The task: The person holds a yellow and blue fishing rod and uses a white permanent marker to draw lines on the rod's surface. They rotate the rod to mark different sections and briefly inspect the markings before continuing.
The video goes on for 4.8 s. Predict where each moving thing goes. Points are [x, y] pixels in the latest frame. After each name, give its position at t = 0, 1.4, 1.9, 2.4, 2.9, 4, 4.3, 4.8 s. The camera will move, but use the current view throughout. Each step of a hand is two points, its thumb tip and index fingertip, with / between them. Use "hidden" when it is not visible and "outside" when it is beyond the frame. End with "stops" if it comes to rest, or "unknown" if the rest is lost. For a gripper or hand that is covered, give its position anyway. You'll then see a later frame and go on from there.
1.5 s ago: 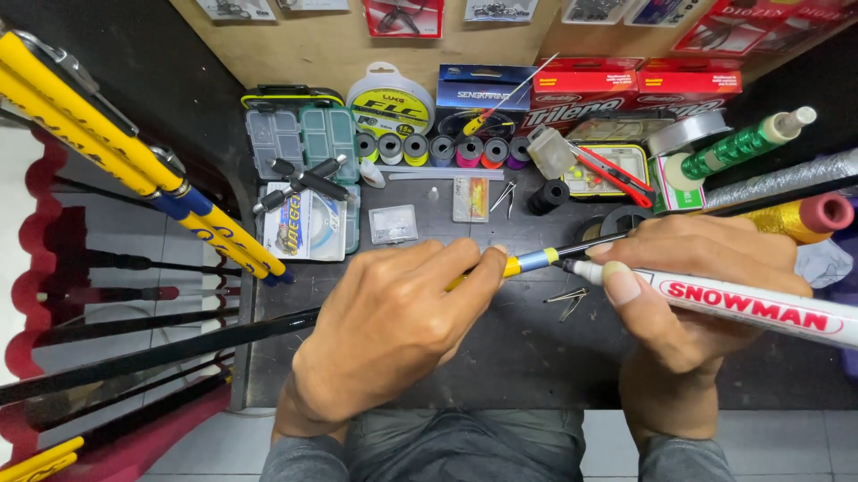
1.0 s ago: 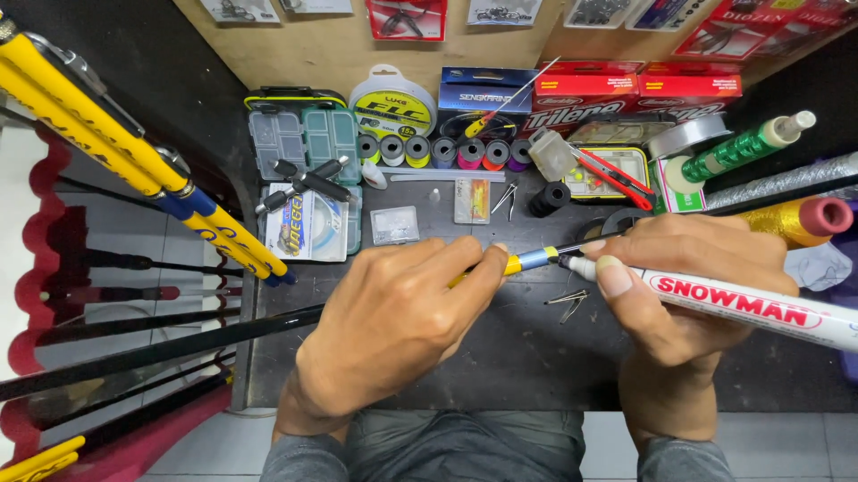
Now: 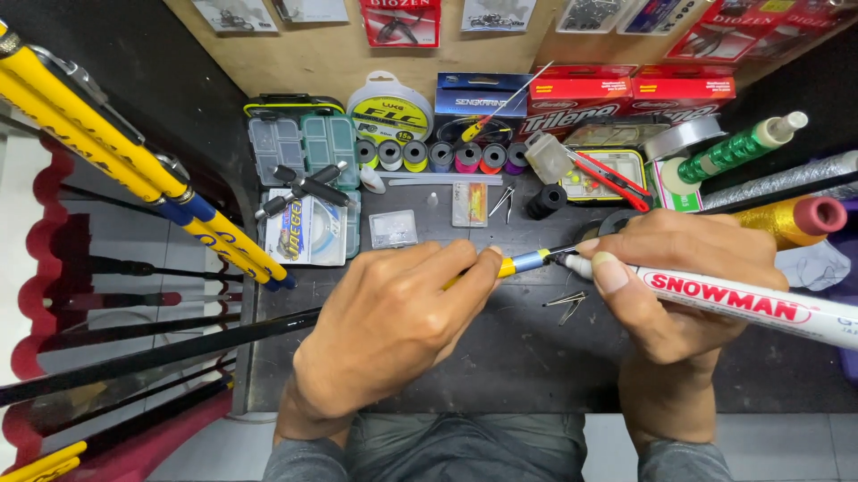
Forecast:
left hand: [494, 269]/[486, 269] [503, 276]/[485, 272] [499, 276]/[485, 273] [488, 266]/[487, 269] [486, 264]/[483, 276] [505, 284]/[477, 285] [471, 268]/[468, 286] [500, 266]/[465, 293]

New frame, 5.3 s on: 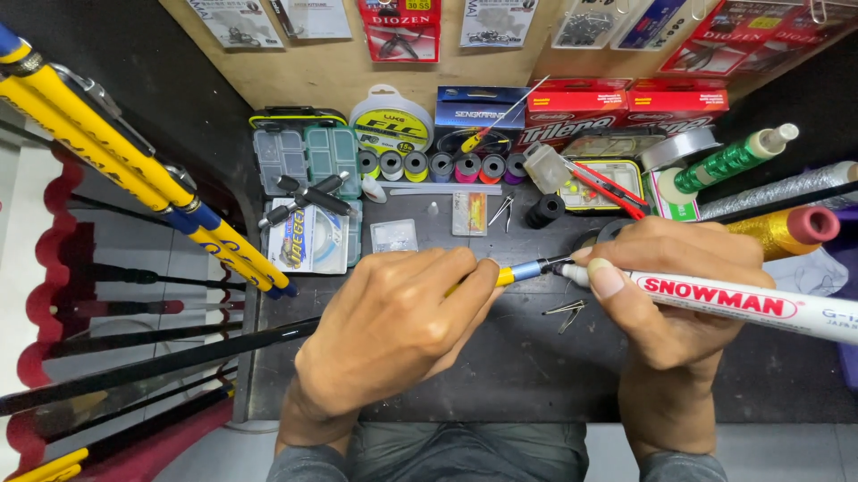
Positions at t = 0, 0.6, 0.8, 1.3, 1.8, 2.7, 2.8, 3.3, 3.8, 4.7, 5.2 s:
left hand: [498, 279]/[464, 300] [498, 281]/[466, 299] [497, 285]/[466, 299] [460, 271]/[472, 291] [473, 271]/[472, 295] [498, 280]/[473, 298] [495, 278]/[471, 300] [487, 276]/[475, 295] [488, 273]/[483, 283] [495, 276]/[487, 281] [503, 282]/[484, 288]

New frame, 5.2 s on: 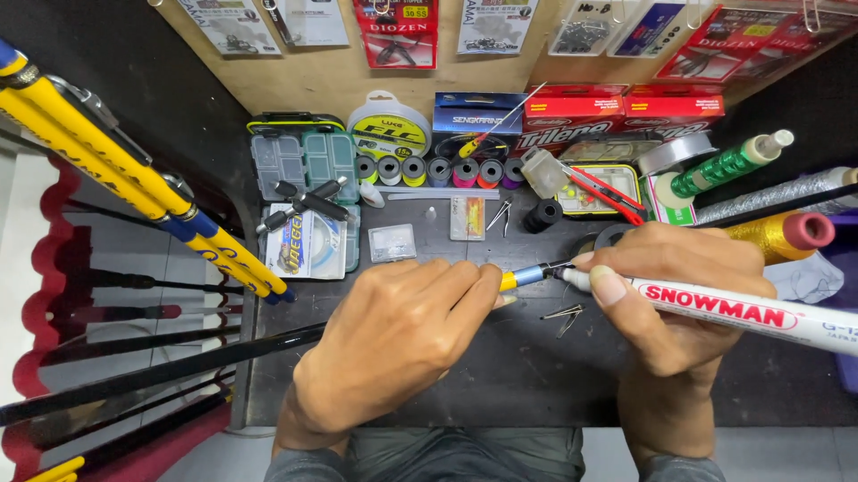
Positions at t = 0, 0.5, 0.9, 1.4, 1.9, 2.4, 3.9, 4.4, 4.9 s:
left hand: [500, 291]/[481, 296] [503, 290]/[478, 298] [502, 292]/[477, 299] [503, 293]/[474, 302] [503, 294]/[472, 306] [464, 292]/[478, 292] [472, 279]/[471, 294] [465, 285]/[475, 295] [459, 287]/[478, 289]

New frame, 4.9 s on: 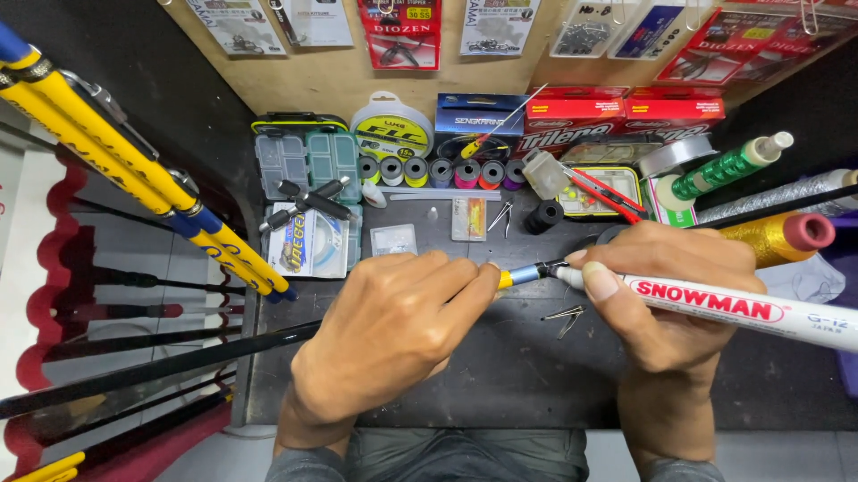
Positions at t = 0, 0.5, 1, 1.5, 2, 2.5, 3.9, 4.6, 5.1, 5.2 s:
left hand: [460, 284]/[479, 286] [472, 277]/[480, 285] [480, 271]/[481, 287] [490, 280]/[479, 294] [491, 281]/[479, 293] [496, 282]/[477, 298] [497, 288]/[469, 300] [496, 288]/[470, 302] [491, 295]/[473, 296] [490, 305]/[481, 290]

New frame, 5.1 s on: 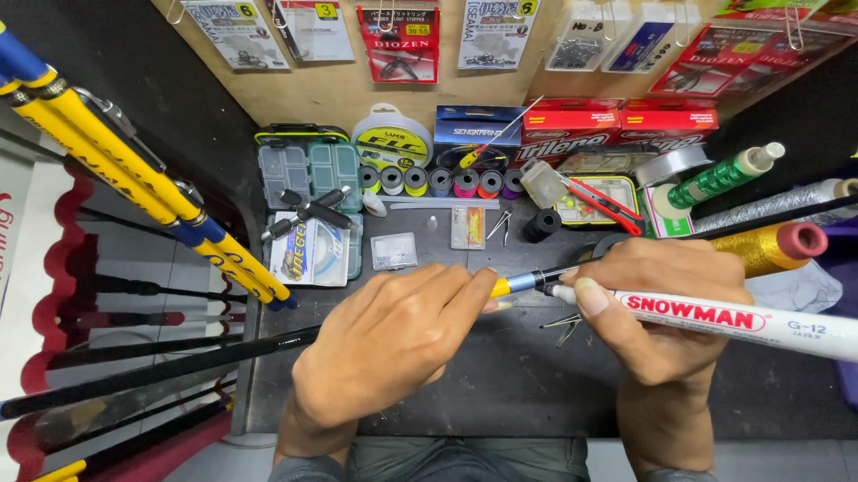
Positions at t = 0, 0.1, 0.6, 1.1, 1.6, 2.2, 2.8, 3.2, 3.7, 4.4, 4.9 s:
black fishing rod with yellow and blue section: [521, 283] [520, 282] [519, 284] [517, 289] [511, 297] [508, 304] [469, 340] [451, 369] [400, 373] [278, 386] [282, 389]
white Snowman permanent marker: [693, 313] [694, 310] [694, 306] [711, 310] [705, 331] [708, 334] [691, 380] [680, 409] [661, 405] [663, 394] [648, 384]
left hand: [489, 303]/[471, 304] [488, 312]/[479, 298] [495, 305]/[467, 308] [494, 309]/[465, 315] [464, 303]/[466, 313] [468, 314]/[469, 311] [435, 357]/[432, 350] [421, 389]/[410, 381] [361, 387]/[371, 369] [250, 400]/[253, 367] [280, 398]/[279, 354]
right hand: [583, 277]/[571, 288] [584, 275]/[572, 287] [590, 272]/[575, 283] [605, 281]/[588, 280] [591, 293]/[578, 298] [615, 290]/[602, 259] outside/[856, 244] [587, 371]/[620, 362] [583, 359]/[603, 351] [587, 349]/[610, 341] [582, 345]/[585, 331]

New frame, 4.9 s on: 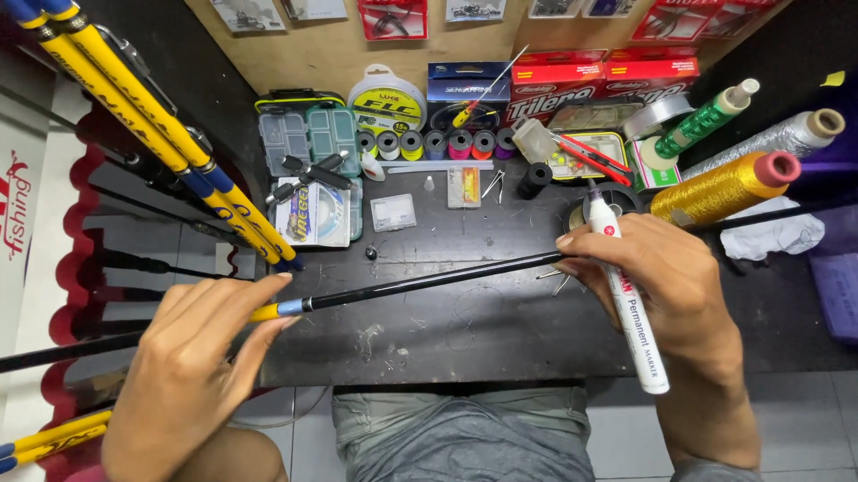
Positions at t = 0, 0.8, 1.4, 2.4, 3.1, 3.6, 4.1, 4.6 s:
black fishing rod with yellow and blue section: [290, 308] [283, 309] [287, 309] [267, 304] [255, 288] stops
white Snowman permanent marker: [626, 288] [670, 280] [656, 279] [706, 204] [666, 212] [669, 210] [656, 225] [646, 224]
left hand: [289, 325]/[286, 284] [436, 338]/[409, 303] [527, 267]/[551, 252] [510, 267]/[494, 252] [492, 248]/[477, 236] stops
right hand: [565, 261]/[567, 246] [597, 256]/[610, 228] [582, 258]/[596, 224] [674, 203]/[602, 145] [578, 205]/[573, 184] [577, 206]/[573, 187] [558, 217]/[553, 210] [547, 198]/[544, 211]

